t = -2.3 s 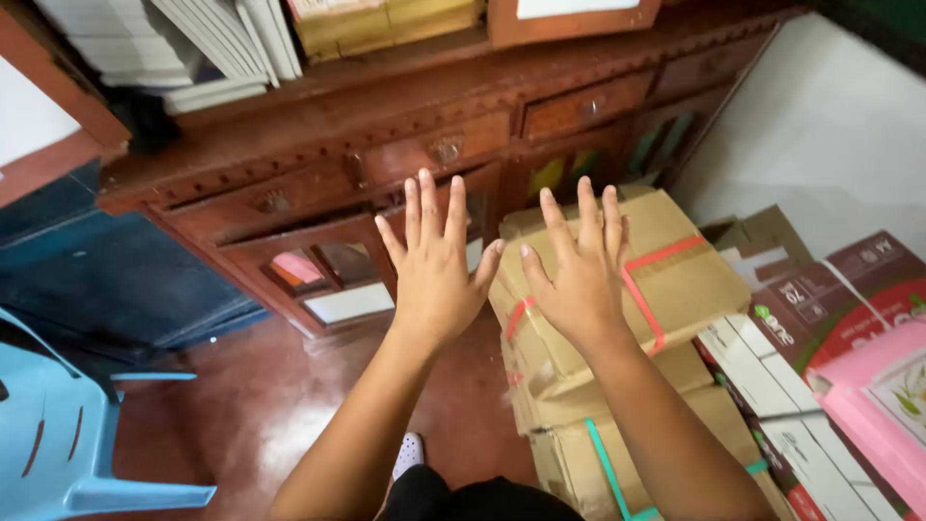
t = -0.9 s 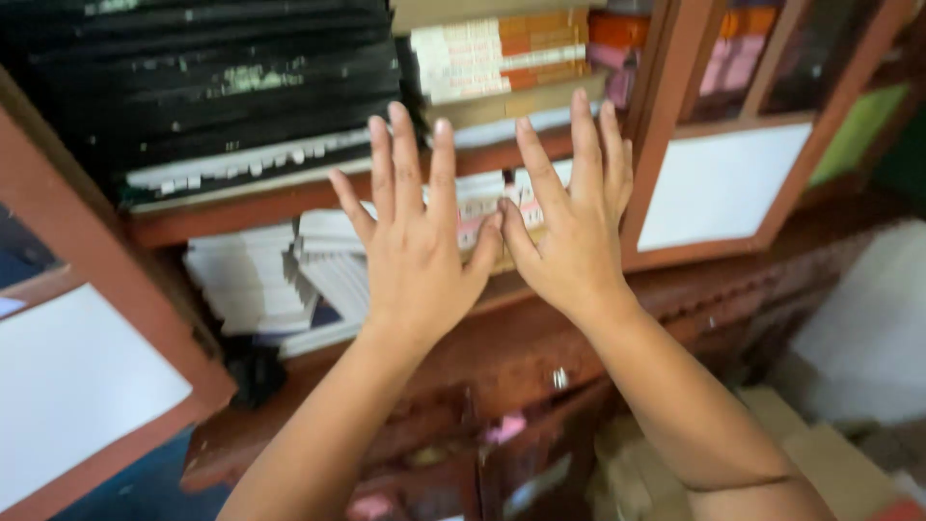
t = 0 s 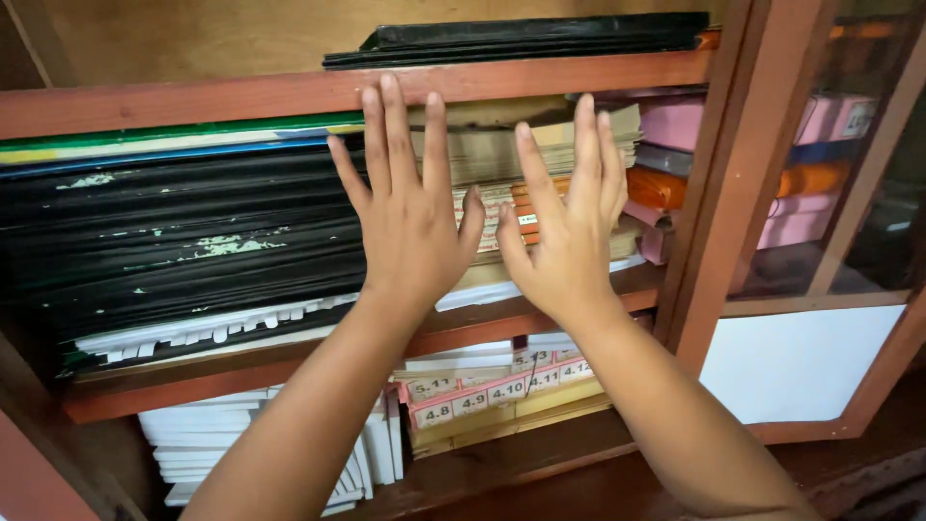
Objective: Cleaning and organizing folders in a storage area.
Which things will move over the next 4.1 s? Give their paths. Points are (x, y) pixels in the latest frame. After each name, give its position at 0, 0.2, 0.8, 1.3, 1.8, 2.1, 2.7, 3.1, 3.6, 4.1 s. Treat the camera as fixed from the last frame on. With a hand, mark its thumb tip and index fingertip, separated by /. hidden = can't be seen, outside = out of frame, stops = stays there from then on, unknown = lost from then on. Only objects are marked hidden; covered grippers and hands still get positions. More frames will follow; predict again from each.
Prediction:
stack of green and blue folders with black spines: (528, 39) (528, 39) (528, 39) (528, 39) (528, 39) (528, 39) (528, 39) (528, 39) (567, 8) (566, 10)
left hand: (477, 190)/(432, 96) (463, 178)/(423, 82) (459, 64)/outside (472, 61)/(428, 18) (459, 58)/(424, 26) (454, 65)/(429, 36) (446, 66)/(412, 26) (439, 50)/outside (440, 45)/(415, 16) (444, 38)/outside
right hand: (504, 206)/(518, 127) (501, 192)/(514, 106) (506, 119)/(534, 22) (480, 112)/(499, 35) (486, 119)/(499, 38) (493, 118)/(498, 34) (493, 120)/(495, 32) (496, 124)/(496, 35) (501, 98)/(505, 36) (500, 92)/(506, 37)

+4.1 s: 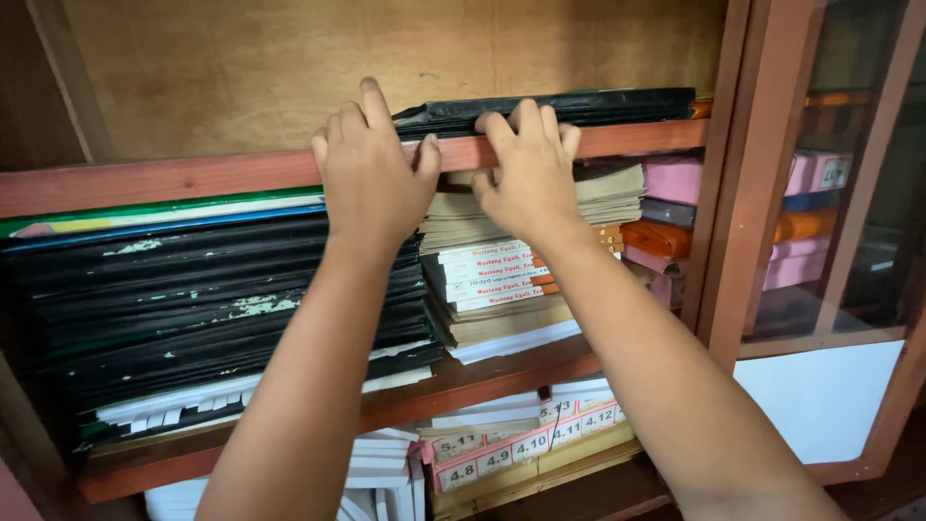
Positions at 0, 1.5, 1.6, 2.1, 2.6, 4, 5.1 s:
stack of green and blue folders with black spines: (547, 107) (556, 81) (553, 74) (529, 54) (532, 62) (451, 43) (458, 79)
left hand: (428, 136)/(366, 80) (433, 119)/(426, 107) (444, 116)/(434, 104) (566, 95)/(552, 70) (520, 126)/(515, 36) (463, 92)/(463, 82) (475, 138)/(474, 144)
right hand: (484, 173)/(484, 126) (515, 123)/(524, 114) (523, 120)/(535, 111) (591, 101)/(607, 86) (622, 72)/(633, 35) (637, 90)/(614, 89) (592, 128)/(614, 95)

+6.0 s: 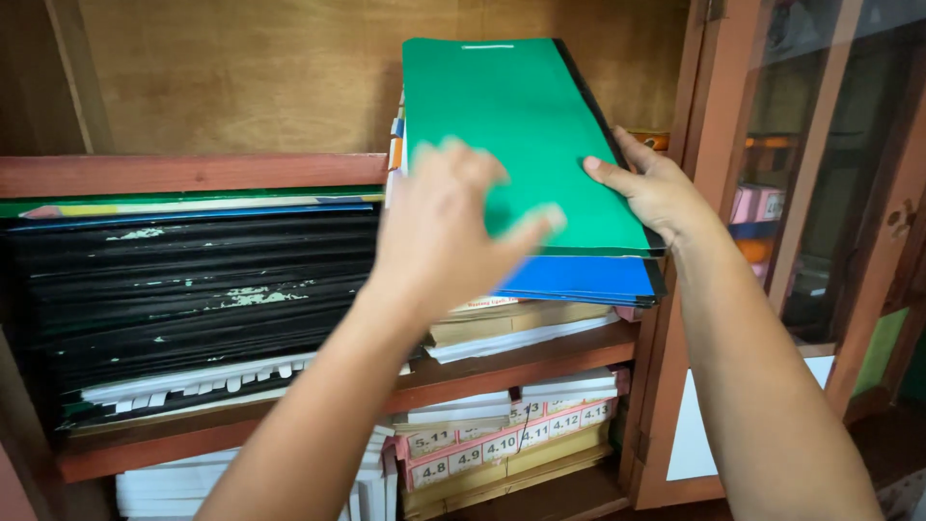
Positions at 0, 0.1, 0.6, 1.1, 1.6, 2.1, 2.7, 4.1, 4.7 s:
stack of green and blue folders with black spines: (514, 152) (512, 152) (507, 151) (524, 160) (520, 172) (490, 191) (552, 292) outside outside
left hand: (552, 216)/(495, 187) (488, 167)/(429, 138) (451, 152)/(383, 113) (478, 191)/(409, 132) (475, 227)/(408, 156) (435, 270)/(355, 177) (507, 388)/(414, 321) outside outside
right hand: (590, 165)/(621, 134) (588, 164)/(620, 130) (580, 171)/(615, 130) (566, 155)/(615, 112) (566, 191)/(620, 138) (532, 223)/(593, 156) (591, 361)/(672, 269) outside outside

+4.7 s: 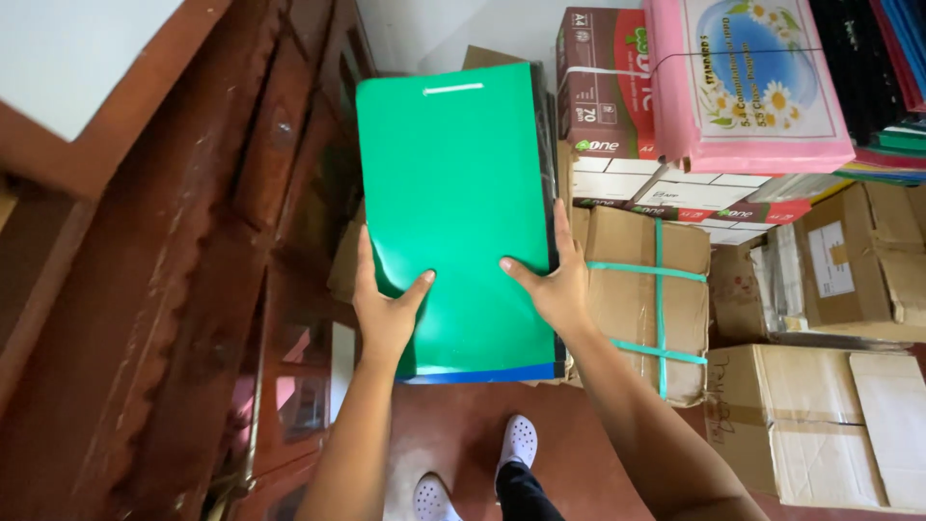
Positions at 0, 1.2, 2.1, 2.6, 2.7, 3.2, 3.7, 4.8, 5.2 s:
stack of green and blue folders with black spines: (460, 224) (496, 225) (479, 238) stops
red and dark cleaning cloth: hidden (576, 266) (572, 272) (537, 262) (510, 269) (530, 165) (506, 225) (435, 171) (522, 174)
left hand: (434, 272)/(361, 225) (560, 350)/(539, 259) (529, 340)/(546, 285) (492, 286)/(474, 253) (480, 289)/(471, 249) (479, 274)/(466, 239) (470, 244)/(461, 226) (460, 225)/(422, 205) (463, 223)/(429, 205)
right hand: (496, 264)/(558, 201) (564, 235)/(561, 245) (582, 289)/(587, 284) (543, 290)/(547, 266) (512, 319)/(510, 263) (501, 216)/(511, 182) (503, 256)/(490, 227) (435, 207)/(419, 188) (504, 208)/(508, 179)

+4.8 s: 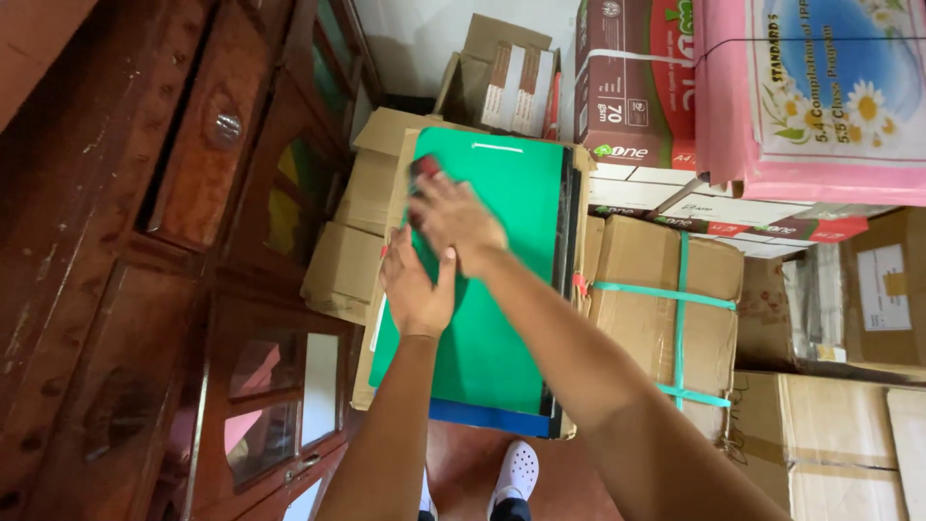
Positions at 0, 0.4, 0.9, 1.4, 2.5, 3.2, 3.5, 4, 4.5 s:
red and dark cleaning cloth: (427, 185) (538, 198) (520, 292) (388, 310) (550, 202) (475, 232) (498, 251) (489, 253) (487, 299)
left hand: (454, 255)/(408, 226) (458, 252)/(417, 226) (443, 274)/(423, 241) (379, 318)/(366, 287) (482, 287)/(467, 247) (461, 277)/(445, 254) (462, 279)/(448, 266) (470, 282)/(452, 275) (465, 284)/(462, 270)
right hand: (427, 225)/(407, 201) (510, 234)/(518, 198) (497, 330)/(504, 292) (389, 375)/(373, 328) (525, 238)/(536, 208) (469, 278)/(456, 244) (491, 294)/(488, 258) (487, 310)/(481, 274) (479, 341)/(478, 312)

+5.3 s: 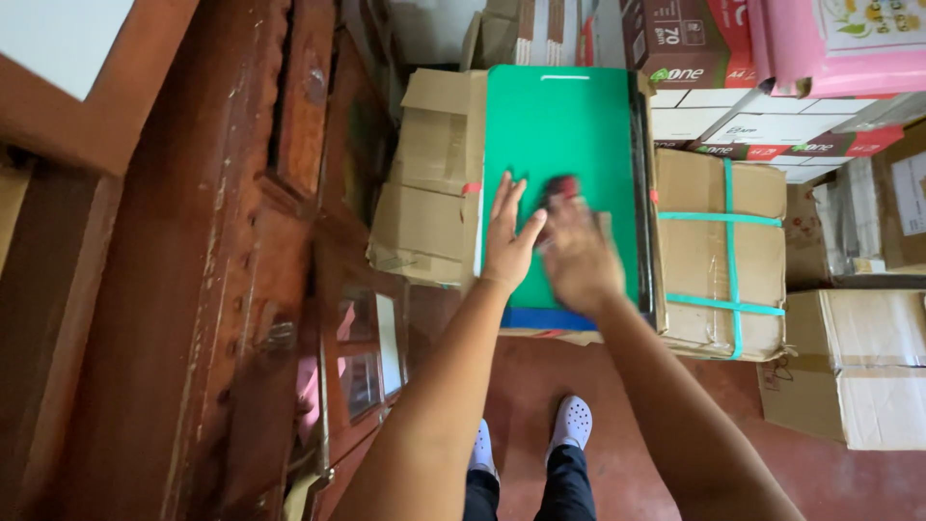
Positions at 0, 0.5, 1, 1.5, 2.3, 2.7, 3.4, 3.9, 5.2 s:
red and dark cleaning cloth: (558, 200) (558, 126) (573, 176) (510, 131) (587, 210) (598, 229) (604, 254) (541, 243) (541, 253)
left hand: (544, 214)/(525, 180) (560, 221)/(538, 182) (559, 228)/(532, 181) (561, 230)/(521, 183) (544, 225)/(524, 190) (535, 232)/(492, 204) (492, 238)/(481, 224) (504, 238)/(491, 211) (473, 243)/(472, 253)
right hand: (551, 249)/(547, 217) (554, 166)/(545, 133) (567, 222)/(560, 185) (510, 170)/(497, 141) (576, 253)/(575, 219) (585, 277)/(583, 240) (601, 252)/(599, 225) (527, 323)/(528, 243) (519, 293)/(532, 245)

